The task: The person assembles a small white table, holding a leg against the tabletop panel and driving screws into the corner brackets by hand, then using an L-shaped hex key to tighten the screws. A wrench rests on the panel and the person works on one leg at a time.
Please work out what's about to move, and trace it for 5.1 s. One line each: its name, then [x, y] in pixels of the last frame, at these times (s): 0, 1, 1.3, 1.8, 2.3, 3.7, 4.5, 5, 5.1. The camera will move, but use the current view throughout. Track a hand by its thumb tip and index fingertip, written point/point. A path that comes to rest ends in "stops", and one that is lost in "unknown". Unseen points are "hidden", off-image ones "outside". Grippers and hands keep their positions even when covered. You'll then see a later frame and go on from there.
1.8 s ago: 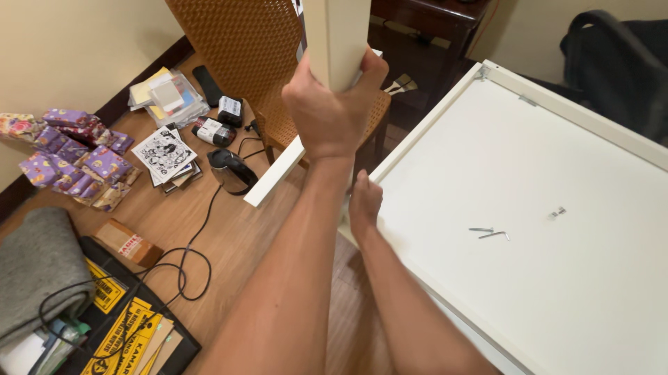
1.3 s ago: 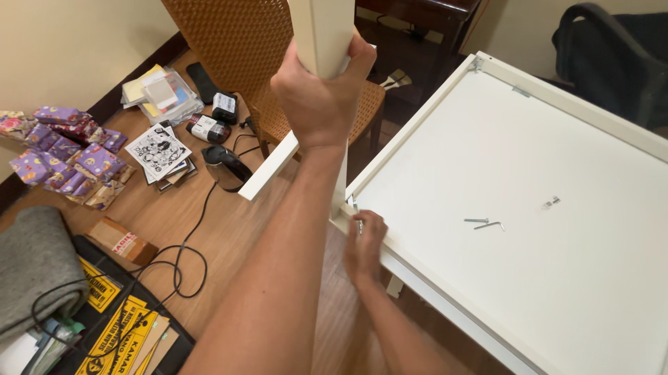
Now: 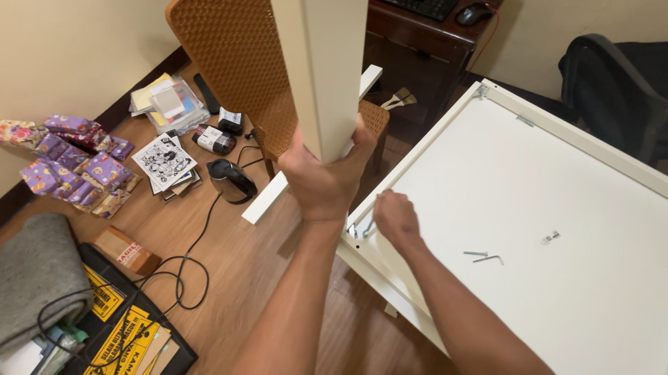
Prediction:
metal socket wrench: [371, 224] [358, 227] [354, 228] [362, 250] [362, 247] [359, 227] stops
left hand: [360, 116]/[338, 119] [358, 117]/[341, 124] [360, 118]/[341, 126] [359, 116]/[342, 119] [361, 118]/[342, 121] [361, 127]/[348, 127] stops
right hand: [378, 194]/[384, 205] [362, 192]/[365, 206] [357, 206]/[361, 213] [364, 263]/[367, 276] [365, 259]/[365, 265] [360, 195]/[362, 205] [343, 202]/[352, 206] [358, 204]/[359, 206] [364, 196]/[367, 205]

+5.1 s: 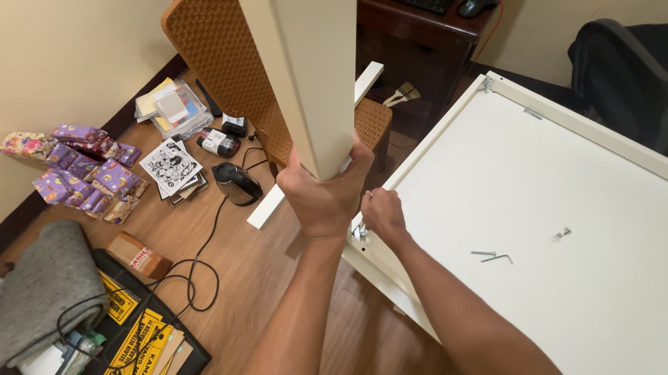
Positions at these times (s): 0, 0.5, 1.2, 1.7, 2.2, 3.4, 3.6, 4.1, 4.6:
metal socket wrench: [361, 228] [357, 227] [358, 228] [359, 227] [364, 249] [374, 224] [365, 229] stops
white table leg: [316, 106] [321, 100] [319, 104] [326, 111] [319, 117] [312, 116] [313, 116] [322, 116] [323, 120]
right hand: [366, 196]/[369, 206] [346, 193]/[355, 192] [344, 189]/[355, 191] [357, 198]/[359, 204] [365, 265]/[371, 275] [382, 191]/[386, 201] [370, 194]/[375, 203] [353, 196]/[360, 200] [361, 197]/[364, 202]

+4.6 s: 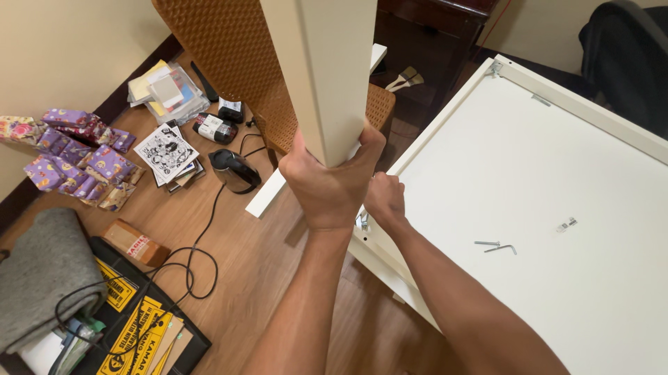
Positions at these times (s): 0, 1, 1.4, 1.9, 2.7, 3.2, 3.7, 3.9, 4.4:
metal socket wrench: [363, 218] [361, 218] [364, 226] [367, 237] [412, 220] [372, 214] [364, 217] stops
white table leg: [329, 100] [326, 96] [332, 98] [325, 106] [323, 107] [314, 99] [317, 101] [319, 98] [328, 101]
right hand: [364, 184]/[367, 190] [344, 186]/[356, 186] [360, 199]/[363, 210] [369, 252]/[370, 243] [427, 209]/[427, 219] [380, 176]/[385, 188] [374, 174]/[378, 186] [361, 186]/[364, 190] [343, 182]/[355, 178]

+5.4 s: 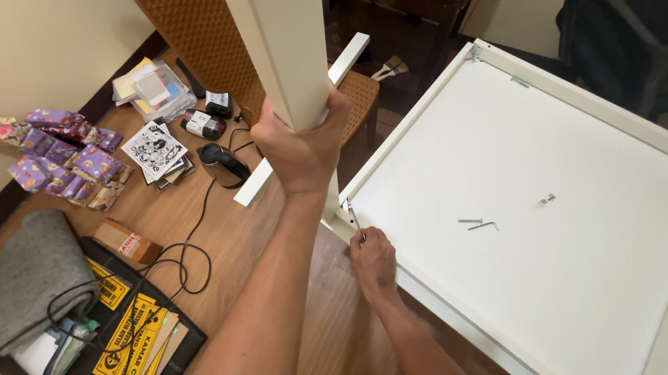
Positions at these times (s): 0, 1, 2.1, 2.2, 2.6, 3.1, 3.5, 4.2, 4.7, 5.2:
metal socket wrench: [356, 224] [383, 214] hidden hidden hidden [357, 223] [355, 222] [388, 191] [360, 200] hidden
white table leg: [295, 83] [288, 78] [295, 66] [295, 67] [304, 68] [295, 73] [294, 73] [289, 75] [294, 70] [297, 69]
right hand: [359, 232]/[363, 235] [390, 217]/[390, 222] [341, 169]/[352, 173] [338, 165]/[349, 170] [337, 185]/[344, 184] [359, 235]/[361, 235] [355, 235]/[354, 241] [395, 183]/[396, 189] [365, 165]/[372, 174] [337, 170]/[352, 172]

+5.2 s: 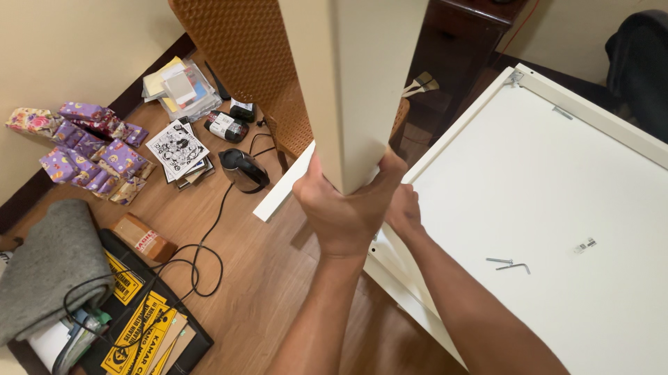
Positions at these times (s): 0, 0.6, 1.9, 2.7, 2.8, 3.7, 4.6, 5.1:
metal socket wrench: hidden hidden [398, 219] hidden hidden [380, 257] [406, 216] hidden
white table leg: [350, 112] [357, 112] [347, 126] [351, 116] [353, 116] [348, 121] [349, 117] [356, 111]
right hand: [366, 194]/[380, 196] [365, 218]/[369, 214] [412, 191]/[408, 213] [352, 193]/[366, 186] [347, 193]/[360, 184] [381, 271]/[381, 268] [414, 191]/[419, 203] [366, 193]/[380, 187]

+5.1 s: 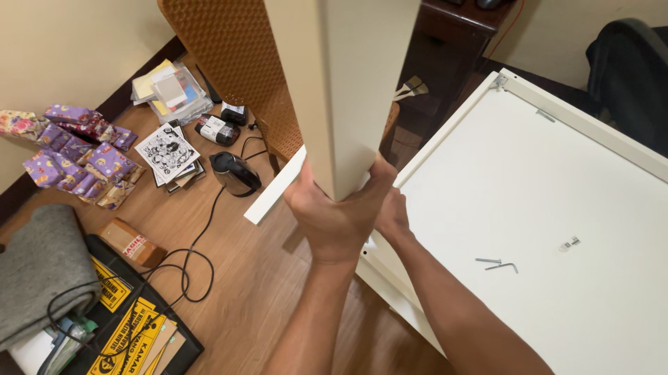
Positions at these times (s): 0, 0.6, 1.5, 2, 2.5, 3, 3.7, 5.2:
metal socket wrench: hidden hidden [371, 256] [369, 251] [401, 254] [390, 217] hidden hidden
white table leg: [340, 115] [337, 118] [333, 124] [336, 120] [335, 124] [337, 119] [355, 111] [355, 117]
right hand: [355, 196]/[368, 191] [341, 193]/[353, 180] [370, 268]/[377, 281] [371, 271]/[376, 261] [416, 255]/[412, 264] [391, 193]/[396, 197] [349, 203]/[355, 194] [374, 191]/[382, 199]

